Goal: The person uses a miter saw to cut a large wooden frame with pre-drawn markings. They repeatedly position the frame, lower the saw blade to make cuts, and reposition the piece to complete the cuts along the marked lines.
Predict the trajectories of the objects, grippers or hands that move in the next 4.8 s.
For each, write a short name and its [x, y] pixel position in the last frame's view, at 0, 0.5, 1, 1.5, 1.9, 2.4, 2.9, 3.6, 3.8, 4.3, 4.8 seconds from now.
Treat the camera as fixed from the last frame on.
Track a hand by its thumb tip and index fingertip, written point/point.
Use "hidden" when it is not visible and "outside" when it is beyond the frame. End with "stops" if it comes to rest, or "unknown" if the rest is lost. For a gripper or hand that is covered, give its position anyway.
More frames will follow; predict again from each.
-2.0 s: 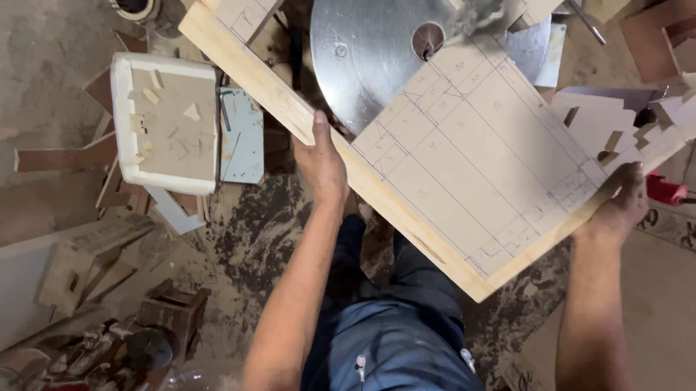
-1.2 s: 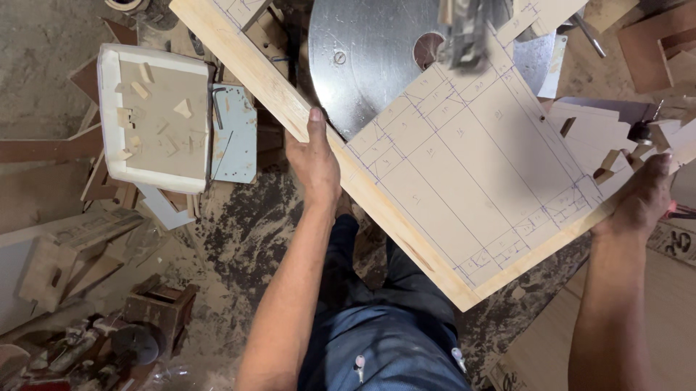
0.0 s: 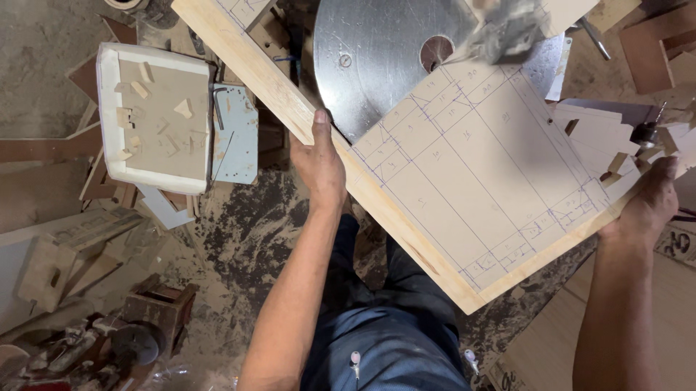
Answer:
large wooden frame with marked panel: [481, 174] [484, 177] [486, 175] [476, 177] [450, 178] [441, 179] [439, 178] [435, 177] [434, 175] [437, 172] [440, 169]
left hand: [323, 113]/[309, 116] [324, 115]/[313, 114] [325, 118]/[308, 118] [320, 109]/[306, 108] [303, 83]/[285, 84] [317, 43]/[309, 39] [325, 33]/[307, 27] [323, 31]/[304, 22] [323, 29]/[298, 19] [322, 23]/[291, 17] [322, 25]/[289, 18]
right hand: [678, 162]/[647, 147] [679, 164]/[651, 150] [687, 157]/[657, 143] [670, 176]/[643, 168] [595, 237]/[569, 242] [531, 280]/[510, 281] [518, 287]/[498, 284] [513, 288]/[495, 288] [514, 287]/[496, 287] [516, 286]/[496, 286] [525, 279]/[506, 279]

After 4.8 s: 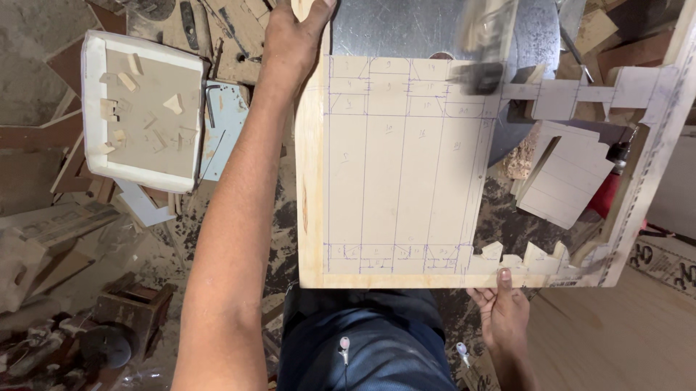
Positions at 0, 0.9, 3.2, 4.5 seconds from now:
large wooden frame with marked panel: [435, 157] [463, 161] [362, 152] [365, 156]
left hand: outside [316, 62]/[295, 63] [426, 21]/outside [422, 23]/outside
right hand: [507, 271]/[488, 272] [582, 225]/[566, 224] [478, 304]/[458, 298] [485, 302]/[465, 296]

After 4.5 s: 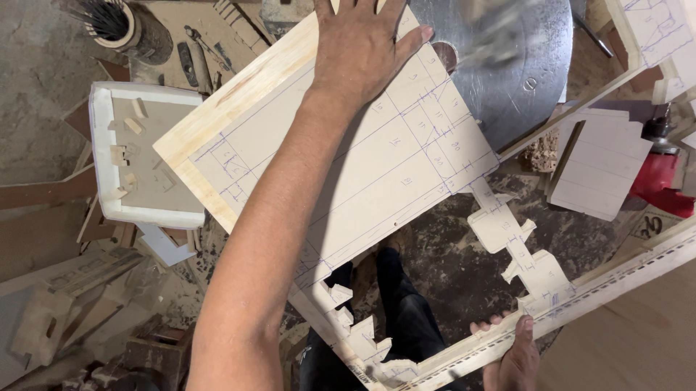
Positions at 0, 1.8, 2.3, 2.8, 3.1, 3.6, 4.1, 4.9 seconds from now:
large wooden frame with marked panel: [381, 174] [444, 187] [445, 183] [470, 181] [473, 176] [489, 167] [488, 166] [486, 160]
left hand: [426, 29]/outside [435, 36]/[389, 4] unknown
right hand: [533, 319]/[508, 313] [568, 348]/[555, 348] [616, 331]/[647, 320] [683, 288]/outside [690, 277]/outside outside outside outside

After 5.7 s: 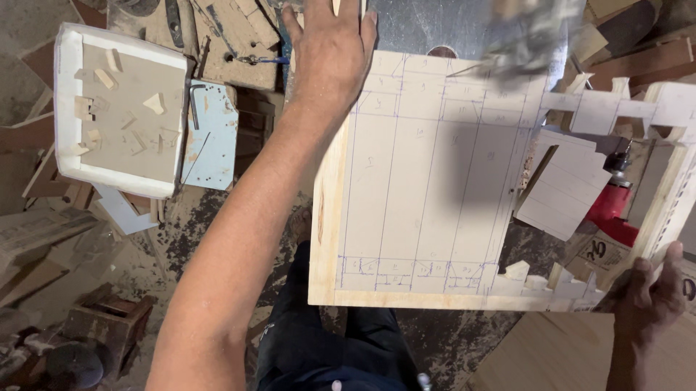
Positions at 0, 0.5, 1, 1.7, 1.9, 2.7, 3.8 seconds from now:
large wooden frame with marked panel: [450, 168] [410, 174] [385, 174] [423, 183] [425, 183] stops
right hand: [640, 269]/[655, 254] [509, 337]/[546, 329] [473, 338]/[508, 331] [617, 261]/[602, 261] [619, 261]/[599, 265] [627, 260]/[603, 284] [624, 254]/[609, 269]

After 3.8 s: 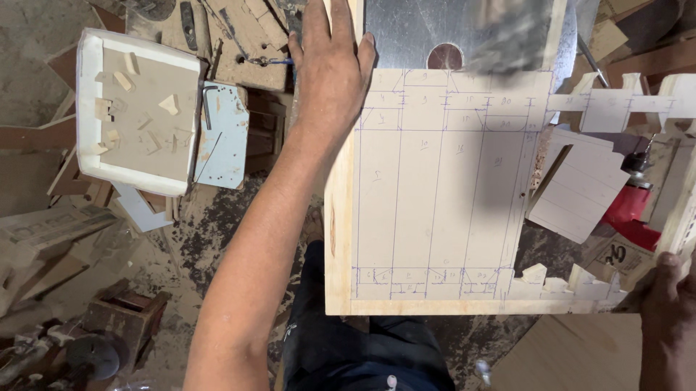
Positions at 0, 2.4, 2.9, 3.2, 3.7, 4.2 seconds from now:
large wooden frame with marked panel: [463, 179] [401, 178] [398, 170] [390, 167] [373, 147] [367, 127]
left hand: [367, 40]/outside outside/[380, 5] unknown
right hand: [665, 258]/[648, 273] [511, 341]/[501, 335] [515, 339]/[507, 329] [502, 344]/[497, 329] [459, 336]/[446, 334] [484, 333]/[468, 324]

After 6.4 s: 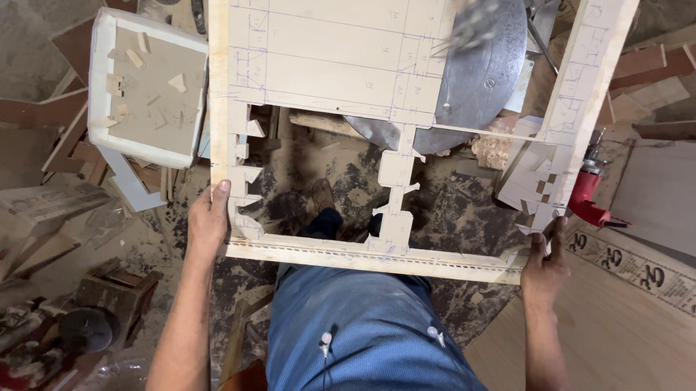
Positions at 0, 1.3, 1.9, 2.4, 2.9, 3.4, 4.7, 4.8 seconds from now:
large wooden frame with marked panel: [364, 76] [359, 69] [352, 79] [338, 73] [360, 51] [364, 68] [443, 168] [450, 166]
small wooden cutout piece: hidden hidden [457, 65] [469, 71] [169, 155] hidden [82, 51] [82, 51]
left hand: [225, 181]/[223, 186] [223, 178]/[225, 184] [222, 210]/[226, 214] [255, 237]/[263, 233] [290, 222]/[305, 224] [310, 241]/[320, 235] [340, 26]/outside [347, 16]/outside
right hand: [540, 236]/[563, 218] [540, 233]/[564, 215] [537, 218]/[575, 198] [457, 97]/[471, 77] [174, 194]/[160, 170] [407, 272]/[403, 275] [549, 269]/[540, 239] [552, 264]/[540, 236]

